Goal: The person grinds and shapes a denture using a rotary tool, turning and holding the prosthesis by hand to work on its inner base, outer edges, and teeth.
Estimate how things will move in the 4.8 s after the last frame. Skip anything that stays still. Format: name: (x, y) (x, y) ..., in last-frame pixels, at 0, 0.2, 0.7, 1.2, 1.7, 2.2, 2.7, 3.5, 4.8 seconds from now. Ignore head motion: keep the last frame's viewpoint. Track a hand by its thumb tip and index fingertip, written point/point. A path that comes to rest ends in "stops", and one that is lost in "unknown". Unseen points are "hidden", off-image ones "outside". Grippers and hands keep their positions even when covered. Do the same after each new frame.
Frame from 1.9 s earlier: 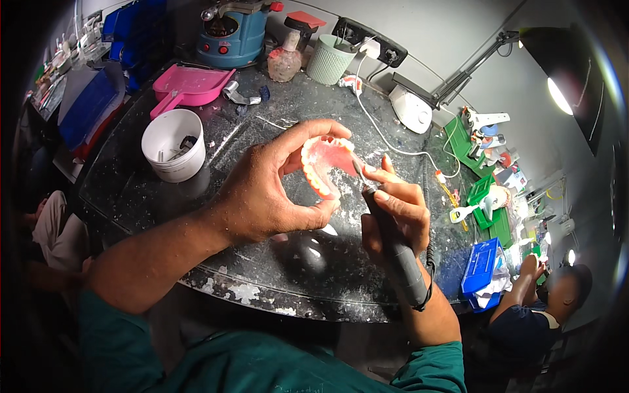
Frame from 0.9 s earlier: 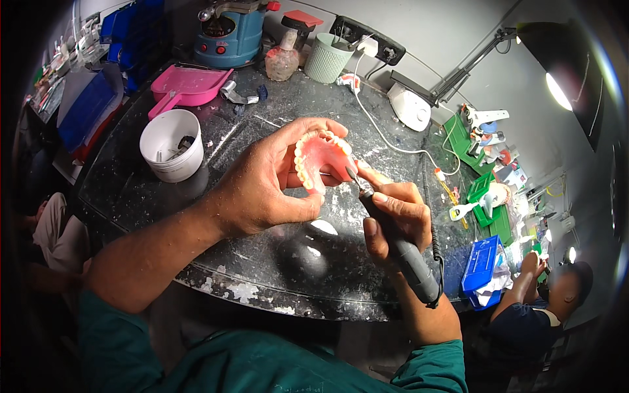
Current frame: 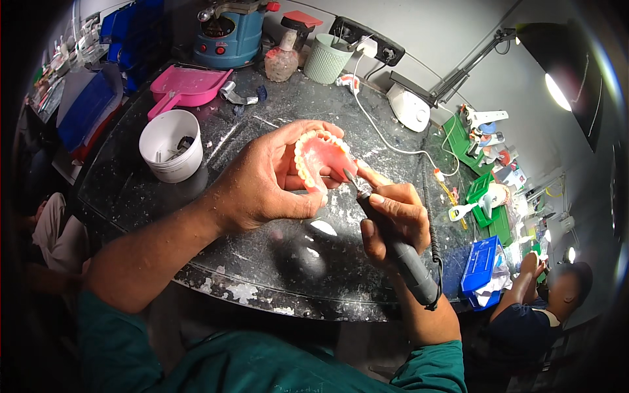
dark gray rotary tool handpiece: (399, 246) (398, 244) (401, 243) (395, 245) (393, 245) (390, 245) (389, 246) (381, 252) (381, 252)
left hand: (325, 201)/(337, 132) (328, 201)/(337, 132) (328, 197)/(331, 123) (331, 197)/(338, 132) (331, 195)/(337, 133) (332, 198)/(337, 134) (333, 201)/(335, 135) (337, 207)/(335, 140) (333, 204)/(334, 138)
right hand: (361, 218)/(378, 194) (363, 216)/(381, 194) (365, 216)/(383, 194) (359, 218)/(376, 196) (359, 216)/(378, 195) (359, 216)/(378, 194) (347, 213)/(372, 193) (343, 221)/(356, 205) (343, 219)/(354, 206)

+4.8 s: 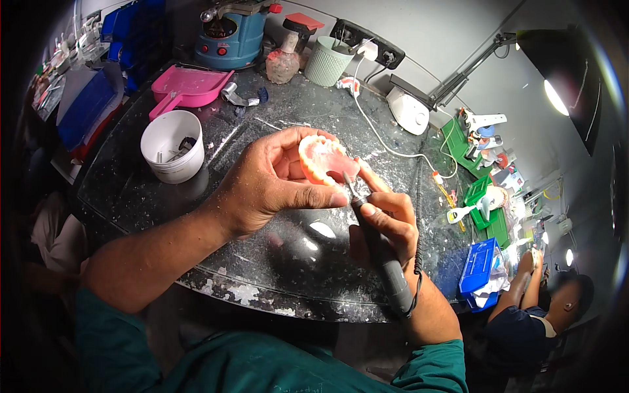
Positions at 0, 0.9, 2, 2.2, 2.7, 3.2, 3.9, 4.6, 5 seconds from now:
pink denture with white teeth: (326, 159) (328, 161) (327, 161) (326, 159) (327, 158) (328, 153) (328, 153) (319, 155) (318, 147)
dark gray rotary tool handpiece: (382, 253) (386, 249) (387, 248) (383, 249) (386, 248) (386, 247) (391, 251) (403, 243) (401, 234)
left hand: (336, 205)/(337, 140) (339, 210)/(342, 142) (341, 207)/(341, 142) (339, 208)/(342, 142) (338, 205)/(341, 141) (334, 188)/(340, 137) (333, 187)/(344, 136) (335, 148)/(334, 152) (321, 159)/(326, 121)
right hand: (345, 220)/(357, 208) (349, 216)/(372, 201) (355, 210)/(373, 200) (343, 217)/(362, 200) (344, 216)/(367, 199) (351, 214)/(370, 199) (368, 216)/(389, 198) (382, 207)/(398, 187) (370, 196)/(390, 179)

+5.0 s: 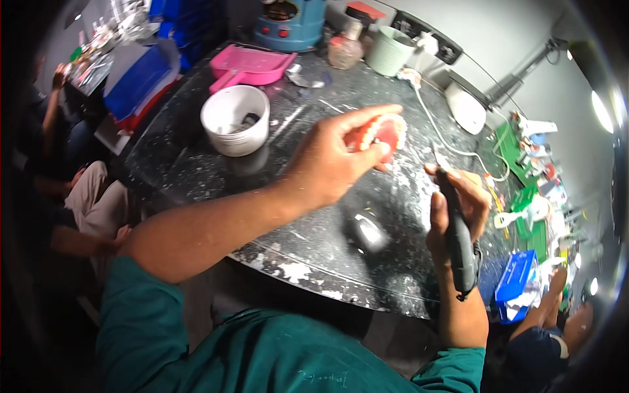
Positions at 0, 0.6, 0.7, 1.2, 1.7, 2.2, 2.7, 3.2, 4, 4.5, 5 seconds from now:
pink denture with white teeth: (385, 135) (389, 138) (385, 138) (399, 139) (403, 141) (396, 143) (392, 145) stops
dark gray rotary tool handpiece: (457, 231) (447, 235) (444, 234) (442, 231) (445, 228) (439, 233) (438, 231) stops
left hand: (389, 147)/(394, 110) (383, 135)/(391, 116) (379, 124)/(391, 119) (393, 141)/(397, 114) (391, 134)/(398, 116) (380, 127)/(394, 121) (382, 126)/(394, 119) (386, 132)/(398, 120) (383, 129)/(396, 123) stops
right hand: (431, 189)/(453, 174) (415, 197)/(437, 181) (410, 199)/(429, 181) (411, 198)/(425, 181) (412, 193)/(426, 178) (402, 201)/(415, 186) (399, 201)/(411, 185) (399, 197)/(409, 181) (398, 200)/(412, 181) (395, 202)/(406, 184) (393, 200)/(403, 182)

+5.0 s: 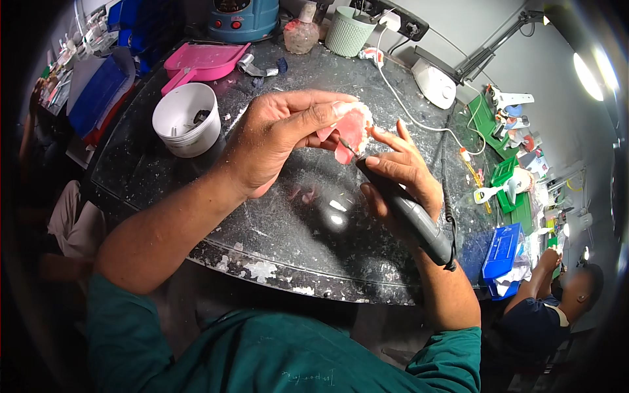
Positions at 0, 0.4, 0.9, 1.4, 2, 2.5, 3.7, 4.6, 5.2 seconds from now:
pink denture with white teeth: (349, 128) (350, 128) (346, 125) (347, 124) (347, 121) (343, 115) (346, 115) (351, 115) (352, 115)
dark gray rotary tool handpiece: (406, 208) (403, 210) (405, 211) (407, 212) (408, 213) (417, 218) (407, 218) stops
left hand: (334, 109)/(349, 101) (336, 111)/(351, 102) (332, 106)/(349, 100) (329, 102)/(348, 100) (329, 100)/(348, 99) (320, 89)/(339, 94) (321, 96)/(340, 102) (330, 98)/(349, 102) (331, 97)/(351, 99)
right hand: (357, 183)/(364, 163) (355, 186)/(362, 164) (357, 188)/(363, 166) (359, 189)/(370, 166) (359, 190)/(369, 167) (370, 186)/(390, 163) (363, 187)/(378, 161) (359, 187)/(380, 162) (362, 188)/(384, 162)

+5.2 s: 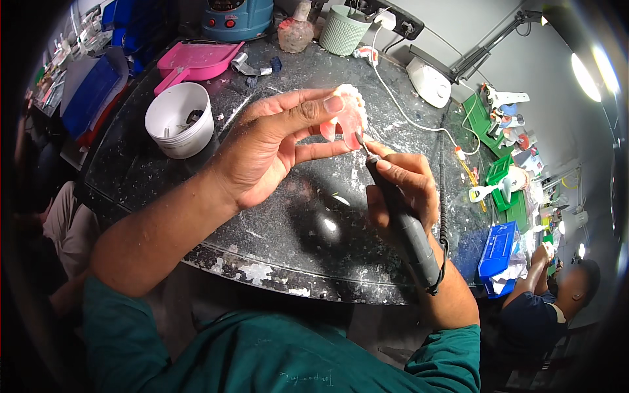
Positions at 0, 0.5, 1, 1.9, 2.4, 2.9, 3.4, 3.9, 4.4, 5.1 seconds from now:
left hand: (326, 96)/(346, 98) (325, 98)/(344, 101) (323, 97)/(341, 101) (321, 97)/(342, 95) (317, 94)/(339, 99) (314, 91)/(336, 102) (315, 93)/(330, 103) (330, 101)/(349, 95) stops

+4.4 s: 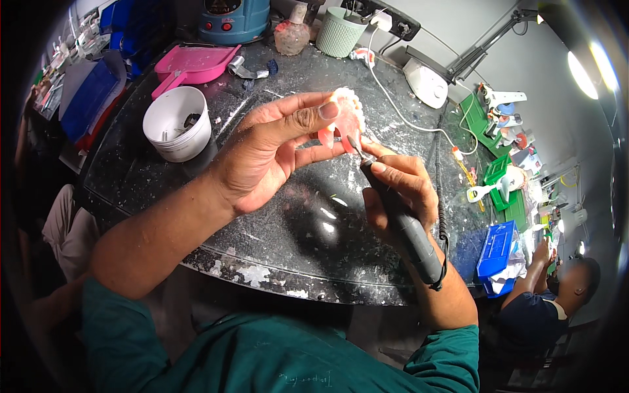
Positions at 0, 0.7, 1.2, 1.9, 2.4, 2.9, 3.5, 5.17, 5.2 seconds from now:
pink denture with white teeth: (345, 118) (345, 118) (360, 126) (355, 111) (362, 128) (362, 124) (357, 121) (354, 139) (356, 140)
dark gray rotary tool handpiece: (403, 218) (400, 217) (415, 197) (405, 216) (408, 212) (406, 213) (406, 216) (421, 198) (422, 200)
left hand: (320, 108)/(343, 98) (322, 107)/(344, 96) (334, 116)/(352, 103) (318, 105)/(336, 114) (330, 116)/(342, 132) (327, 115)/(344, 128) (326, 111)/(340, 123) (347, 130)/(345, 125) (347, 130)/(345, 126)
right hand: (360, 186)/(377, 163) (358, 188)/(373, 162) (365, 163)/(395, 138) (362, 188)/(383, 163) (360, 187)/(384, 164) (357, 189)/(379, 165) (357, 196)/(376, 172) (396, 151)/(404, 133) (394, 152)/(403, 134)

